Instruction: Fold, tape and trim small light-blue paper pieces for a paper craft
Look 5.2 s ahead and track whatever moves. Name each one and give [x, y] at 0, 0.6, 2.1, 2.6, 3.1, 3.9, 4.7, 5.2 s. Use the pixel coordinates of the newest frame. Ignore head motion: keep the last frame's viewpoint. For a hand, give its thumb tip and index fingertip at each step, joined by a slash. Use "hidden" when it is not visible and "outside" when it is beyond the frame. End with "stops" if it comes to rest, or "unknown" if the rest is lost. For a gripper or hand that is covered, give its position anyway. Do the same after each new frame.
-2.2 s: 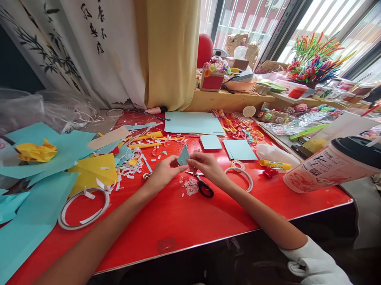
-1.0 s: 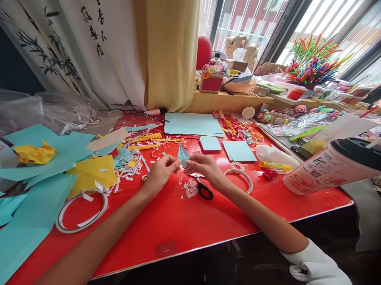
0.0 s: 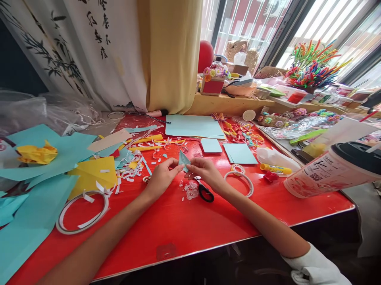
folded light-blue paper piece: [184, 161] [186, 166] [186, 171] [183, 176] [189, 162] [182, 165] [180, 169] [181, 168]
right hand: [186, 165]/[187, 169] [191, 164]/[187, 161] [187, 168]/[187, 173] [185, 180]/[194, 184] [187, 167]/[187, 165] [191, 166]/[190, 165] [188, 168]/[186, 173] [187, 173]/[187, 179]

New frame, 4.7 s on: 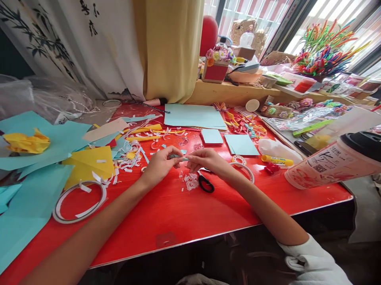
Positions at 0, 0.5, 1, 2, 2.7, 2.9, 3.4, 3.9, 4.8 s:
folded light-blue paper piece: [179, 159] [180, 158] [181, 162] [184, 155] [189, 163] [186, 172] [184, 167] [184, 165] [205, 143]
left hand: [185, 158]/[183, 157] [185, 157]/[185, 155] [187, 158]/[184, 156] [186, 159]/[182, 161] [191, 160]/[187, 165] [185, 155]/[185, 159] [178, 148]/[178, 157] [182, 156]/[179, 163] [185, 151]/[185, 152]
right hand: [188, 158]/[186, 163] [186, 164]/[186, 170] [183, 172]/[188, 176] [192, 152]/[191, 155] [189, 155]/[188, 161] [183, 163]/[183, 166] [183, 166]/[187, 174] [183, 169]/[185, 173] [204, 148]/[202, 153]

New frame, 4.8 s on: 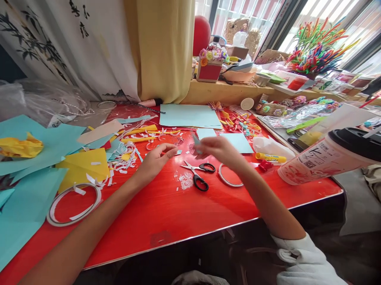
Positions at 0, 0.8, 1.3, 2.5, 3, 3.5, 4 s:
folded light-blue paper piece: [197, 143] [234, 170] [242, 155] [230, 152] [199, 134] [199, 134] [194, 140]
thin white tape roll: [232, 175] [241, 172] [232, 162] [207, 170] [178, 169] [185, 164] [181, 176]
left hand: [177, 152]/[179, 152] [222, 174]/[223, 174] [229, 160]/[225, 157] [219, 134]/[221, 129] [193, 139]/[197, 125] [189, 136]/[188, 132] [190, 137]/[190, 131]
right hand: [196, 148]/[195, 153] [233, 184]/[229, 176] [236, 167]/[232, 163] [238, 158]/[232, 164] [201, 138]/[201, 143] [206, 132]/[203, 140] [201, 139]/[197, 146]

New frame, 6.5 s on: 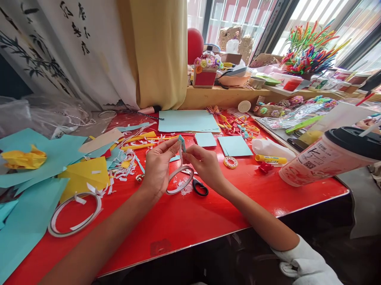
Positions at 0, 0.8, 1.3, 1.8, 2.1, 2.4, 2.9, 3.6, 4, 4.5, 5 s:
folded light-blue paper piece: [182, 144] [180, 147] [183, 142] [187, 139] [183, 141] [184, 142] [180, 148] [184, 152] [191, 143] [194, 140] [191, 143]
left hand: [182, 144]/[182, 140] [182, 146]/[178, 145] [180, 141]/[185, 143] [184, 149]/[186, 150] [186, 148]/[183, 148] [184, 146]/[182, 145] [176, 140]/[179, 144] [180, 144]/[185, 148] [191, 156]/[188, 147] [192, 153]/[189, 156] [191, 152]/[188, 165]
right hand: [185, 154]/[184, 159] [184, 156]/[182, 160] [185, 153]/[184, 157] [188, 151]/[186, 153] [186, 153]/[183, 155] [185, 154]/[182, 155] [184, 158]/[176, 153] [187, 151]/[180, 151] [194, 145]/[187, 144] [197, 143]/[191, 143] [194, 145]/[185, 144]

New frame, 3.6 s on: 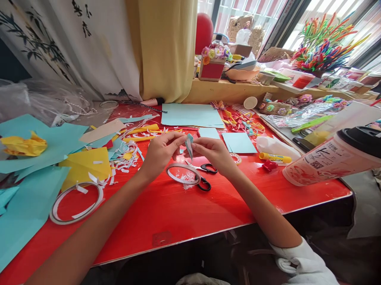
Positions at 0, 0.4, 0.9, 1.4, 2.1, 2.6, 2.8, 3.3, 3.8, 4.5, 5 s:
folded light-blue paper piece: [189, 145] [196, 136] [200, 133] [197, 135] [197, 135] [201, 137] [201, 135] [202, 134] [203, 137] [191, 151] [183, 144]
thin white tape roll: [183, 174] [186, 169] [186, 172] [188, 173] [188, 172] [189, 173] [190, 173] [188, 171] [190, 157] [185, 164] [176, 141]
left hand: [186, 137]/[190, 141] [196, 150]/[193, 140] [198, 146]/[195, 150] [197, 145]/[192, 159] [198, 146]/[193, 156] [201, 149]/[196, 160] [202, 150]/[199, 158] [200, 150]/[199, 156] [187, 140]/[189, 140] [193, 139]/[199, 150] [187, 139]/[189, 140]
right hand: [193, 144]/[185, 144] [200, 139]/[192, 137] [203, 136]/[197, 136] [201, 138]/[191, 137] [201, 138]/[192, 136] [201, 138]/[197, 140] [201, 137]/[197, 139] [200, 136]/[201, 144] [202, 141]/[197, 142] [197, 152]/[186, 149] [200, 176]/[197, 165]

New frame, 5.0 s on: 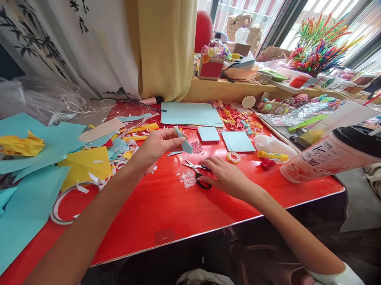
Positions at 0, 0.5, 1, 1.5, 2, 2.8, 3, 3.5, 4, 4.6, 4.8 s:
folded light-blue paper piece: [185, 143] [180, 154] [180, 162] [181, 176] [179, 177] [182, 181] [179, 175] [195, 180] [211, 186] [202, 188] [203, 188]
thin white tape roll: [177, 141] [179, 155] [187, 141] [199, 160] [197, 161] [200, 172] [204, 168] [194, 150] [189, 171] hidden hidden
black-handled scissors: [199, 170] [208, 172] [213, 169] [211, 170] [209, 171] [223, 180] [228, 190] [251, 181] [239, 174] [264, 180] [247, 181]
left hand: [189, 139]/[191, 139] [187, 142]/[189, 138] [190, 151]/[190, 131] [193, 168]/[201, 148] [190, 169]/[201, 149] [194, 173]/[199, 165] [194, 169]/[196, 161] [190, 159]/[193, 155] [217, 190]/[222, 193] [207, 183]/[221, 185] [208, 186]/[214, 186]
right hand: [201, 175]/[198, 164] [214, 177]/[207, 170] [222, 184]/[203, 169] [215, 181]/[203, 172] [212, 182]/[205, 175] [264, 183]/[199, 184] [284, 207]/[205, 191] [252, 202]/[239, 156] [242, 190]/[232, 153] [257, 199]/[260, 155] [244, 199]/[230, 166]

